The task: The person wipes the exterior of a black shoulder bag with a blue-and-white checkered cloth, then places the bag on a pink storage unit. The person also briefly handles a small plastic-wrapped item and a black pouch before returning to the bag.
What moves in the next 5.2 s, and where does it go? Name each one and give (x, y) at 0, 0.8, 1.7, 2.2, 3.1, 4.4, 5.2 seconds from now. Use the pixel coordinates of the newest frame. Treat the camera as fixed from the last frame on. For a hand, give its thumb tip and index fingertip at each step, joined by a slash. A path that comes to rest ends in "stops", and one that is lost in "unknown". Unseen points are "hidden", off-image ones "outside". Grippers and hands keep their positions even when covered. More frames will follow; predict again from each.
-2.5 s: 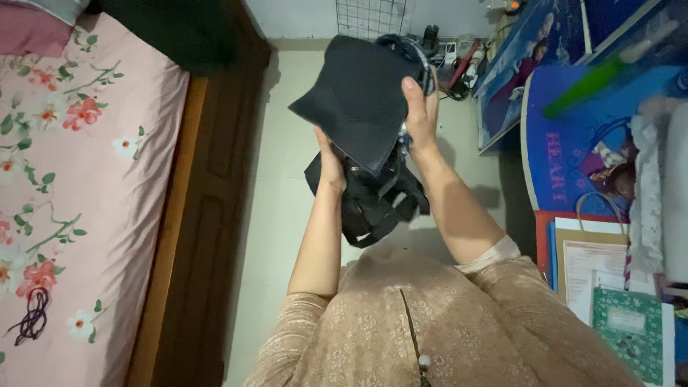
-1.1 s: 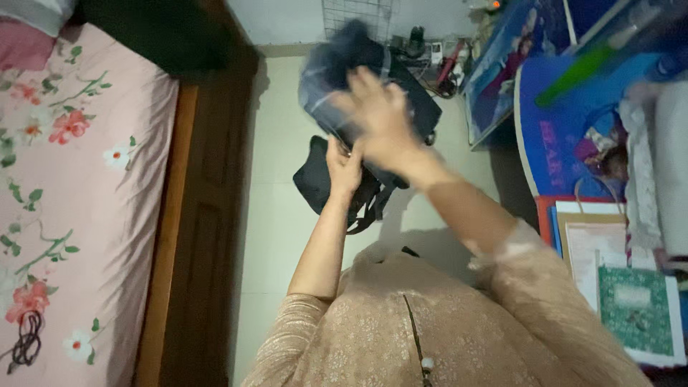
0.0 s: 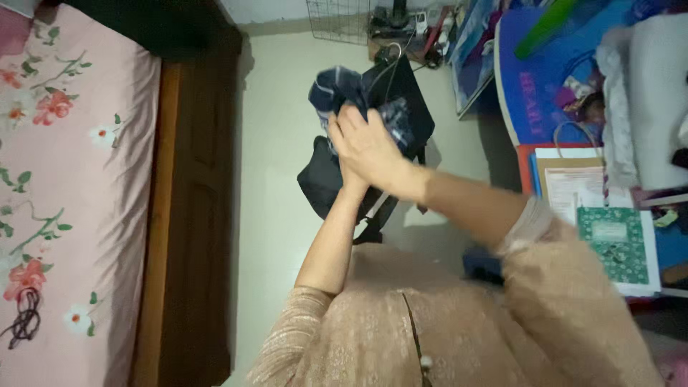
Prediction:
black flap shoulder bag: (400, 99) (355, 139) (377, 133) (419, 127) (438, 136) (413, 104) (425, 137)
black backpack with gold zippers: (331, 185) (345, 194) (312, 198) (342, 198) (482, 228) (440, 235) (427, 240)
blue-and-white checkered cloth: (344, 99) (356, 75) (378, 205) (411, 148) (405, 203) (378, 169) (360, 183)
left hand: (378, 147)/(370, 134) (356, 154)/(355, 145) (359, 174)/(356, 164) (385, 175)/(387, 171) (412, 171)/(423, 160) (402, 148)/(406, 143) (385, 161)/(396, 157)
right hand: (346, 143)/(336, 118) (363, 114)/(357, 78) (382, 182)/(365, 171) (402, 178)/(397, 165) (434, 225)/(418, 196) (530, 215)/(493, 216) (458, 165)/(452, 136)

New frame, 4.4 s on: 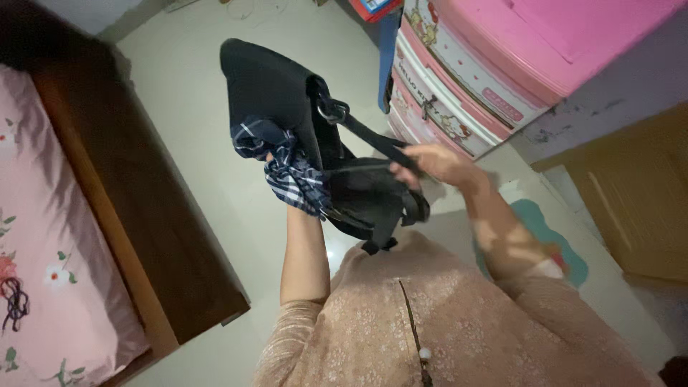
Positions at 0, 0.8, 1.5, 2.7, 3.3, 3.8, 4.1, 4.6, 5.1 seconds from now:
black flap shoulder bag: (274, 95) (307, 117) (358, 100) (316, 129) (343, 150) (299, 155) (296, 148) (249, 126) (209, 149)
black backpack with gold zippers: (365, 199) (358, 208) (335, 228) (353, 237) (330, 216) (342, 224) (347, 220) (324, 191) (299, 174)
blue-and-white checkered cloth: (282, 167) (273, 187) (310, 195) (347, 168) (375, 214) (351, 184) (341, 178) (298, 134) (300, 98)
left hand: (291, 137)/(296, 129) (284, 155)/(295, 145) (295, 184)/(308, 174) (294, 172)/(336, 158) (355, 166)/(360, 171) (322, 157)/(338, 165) (307, 151)/(317, 154) (266, 125)/(273, 114) (231, 122)/(232, 111)
right hand: (421, 154)/(396, 165) (346, 131)/(329, 107) (340, 76)/(333, 59) (348, 154)/(343, 139) (375, 204)/(354, 200) (334, 171)/(313, 158) (319, 161)/(313, 150) (309, 170)/(295, 163) (302, 71)/(299, 53)

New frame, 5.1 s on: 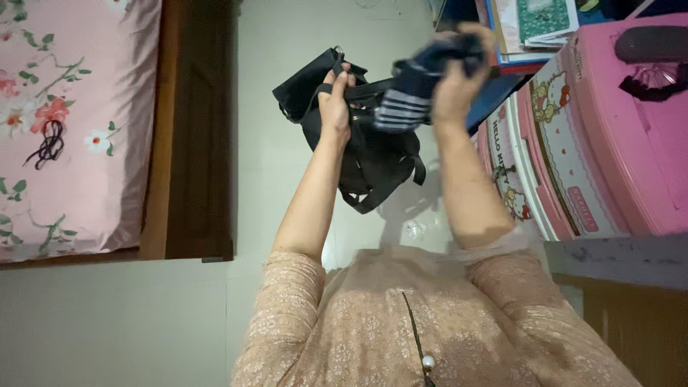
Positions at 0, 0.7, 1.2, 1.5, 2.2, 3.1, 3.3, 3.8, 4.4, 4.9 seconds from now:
black flap shoulder bag: (306, 86) (274, 92) (252, 88) (266, 80) (304, 80) (447, 103) (441, 97) (496, 166) (581, 219) outside
black backpack with gold zippers: (371, 153) (343, 166) (328, 140) (341, 133) (338, 171) (374, 201) (378, 212) (413, 144) (440, 161) (468, 215)
blue-and-white checkered cloth: (421, 84) (359, 133) (427, 215) (451, 226) (343, 111) (392, 166) (409, 180) (402, 208) (398, 170) (430, 163)
left hand: (340, 73)/(346, 64) (308, 72)/(319, 80) (287, 66)/(298, 74) (272, 56)/(289, 60) (306, 76)/(319, 83) (395, 149)/(394, 140) (412, 170)/(415, 149) (405, 201)/(424, 188) (429, 159)/(428, 162) (431, 102)/(449, 108)
right hand: (440, 61)/(448, 42) (346, 121)/(359, 113) (410, 186)/(422, 192) (453, 202)/(451, 197) (326, 113)/(338, 95) (393, 130)/(400, 113) (403, 148)/(410, 127) (487, 170)/(462, 119) (513, 240)/(519, 187) outside

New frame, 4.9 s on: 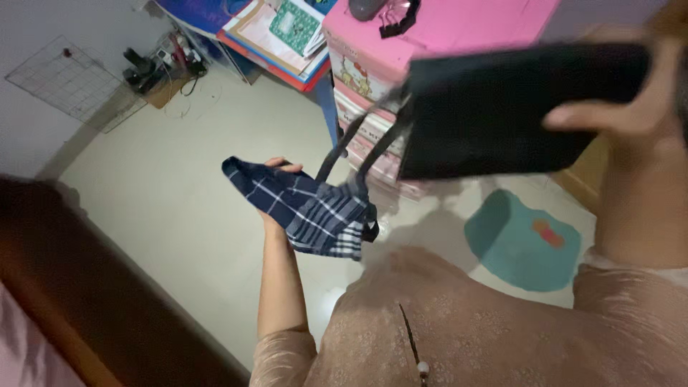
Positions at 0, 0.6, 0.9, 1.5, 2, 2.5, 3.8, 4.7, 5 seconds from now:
black flap shoulder bag: (511, 110) (510, 7) (491, 22) (245, 180) stops
black backpack with gold zippers: (368, 220) (329, 226) (332, 243) (314, 217) (227, 255) (221, 230) (173, 239) (174, 241) (182, 236)
blue-and-white checkered cloth: (306, 210) (308, 191) (296, 214) (259, 176) (254, 218) (272, 190) (278, 234) (268, 177) (150, 220)
left hand: (263, 172)/(283, 162) (272, 178)/(280, 170) (259, 208)/(267, 198) (248, 188)/(244, 176) (151, 216)/(162, 197) (221, 272)/(214, 243) (147, 278)/(150, 242) (143, 274)/(150, 239) (148, 261)/(157, 229)
right hand: (546, 111)/(560, 62) outside outside (293, 199)/(262, 151) (250, 234)/(225, 200) (223, 186)/(214, 163) (257, 225)/(258, 211) (257, 160)/(265, 160) (167, 245)/(151, 219)

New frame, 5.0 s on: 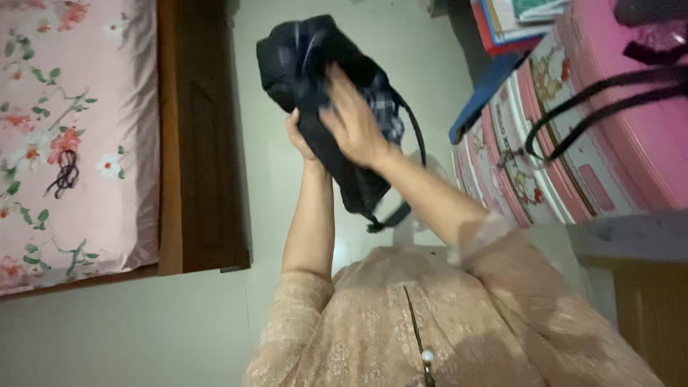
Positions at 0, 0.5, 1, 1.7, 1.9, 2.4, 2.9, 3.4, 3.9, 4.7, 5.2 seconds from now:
black backpack with gold zippers: (328, 113) (330, 109) (320, 98) (366, 97) (336, 109) (319, 129) (386, 97) (353, 115) (380, 109) (389, 143) (389, 145)
blue-and-white checkered cloth: (328, 81) (389, 73) (368, 145) (401, 131) (410, 127) (385, 126) (418, 181) (427, 82) (380, 132) (421, 95) (404, 86)
left hand: (292, 114)/(315, 93) (312, 110)/(308, 93) (316, 107)/(301, 101) (343, 162)/(354, 167) (328, 132)/(346, 130) (313, 127)/(335, 114) (308, 156)/(331, 133) (366, 140)/(361, 127) (372, 150)/(373, 138) (376, 163)/(383, 134) (350, 115)/(374, 114)
right hand: (326, 112)/(328, 81) (391, 121)/(388, 98) (354, 185)/(363, 138) (418, 109)/(394, 109) (396, 121)/(393, 124) (367, 156)/(377, 123) (450, 117)/(451, 117) (422, 124)/(413, 125) (347, 153)/(334, 134) (395, 55)/(393, 58) (392, 53)/(391, 44)

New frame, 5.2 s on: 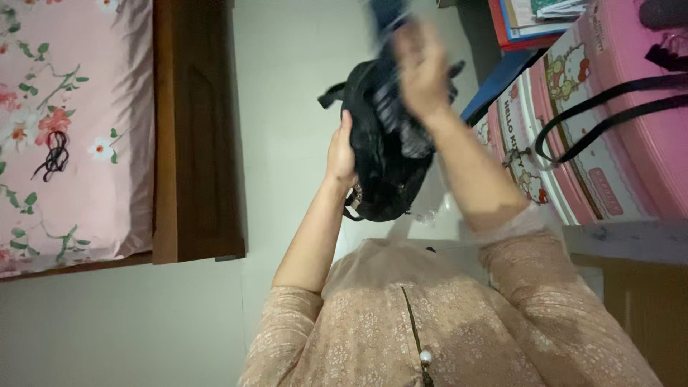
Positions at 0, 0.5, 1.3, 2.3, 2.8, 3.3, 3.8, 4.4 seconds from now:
black backpack with gold zippers: (383, 145) (338, 120) (372, 143) (382, 156) (375, 157) (370, 121) (357, 106) (377, 150)
blue-and-white checkered cloth: (400, 86) (405, 172) (379, 111) (390, 63) (394, 88) (370, 126) (408, 121) (432, 123)
left hand: (344, 113)/(368, 113) (303, 99)/(329, 84) (341, 110)/(371, 106) (348, 110)/(375, 106) (342, 99)/(371, 97) (326, 96)/(354, 81) (314, 82)/(346, 65) (345, 115)/(370, 112)
right hand: (389, 51)/(388, 42) (395, 157)/(394, 142) (382, 93)/(375, 84) (399, 48)/(397, 49) (368, 109)/(357, 82) (369, 158)/(353, 129) (395, 147)/(391, 122) (409, 76)/(404, 92)

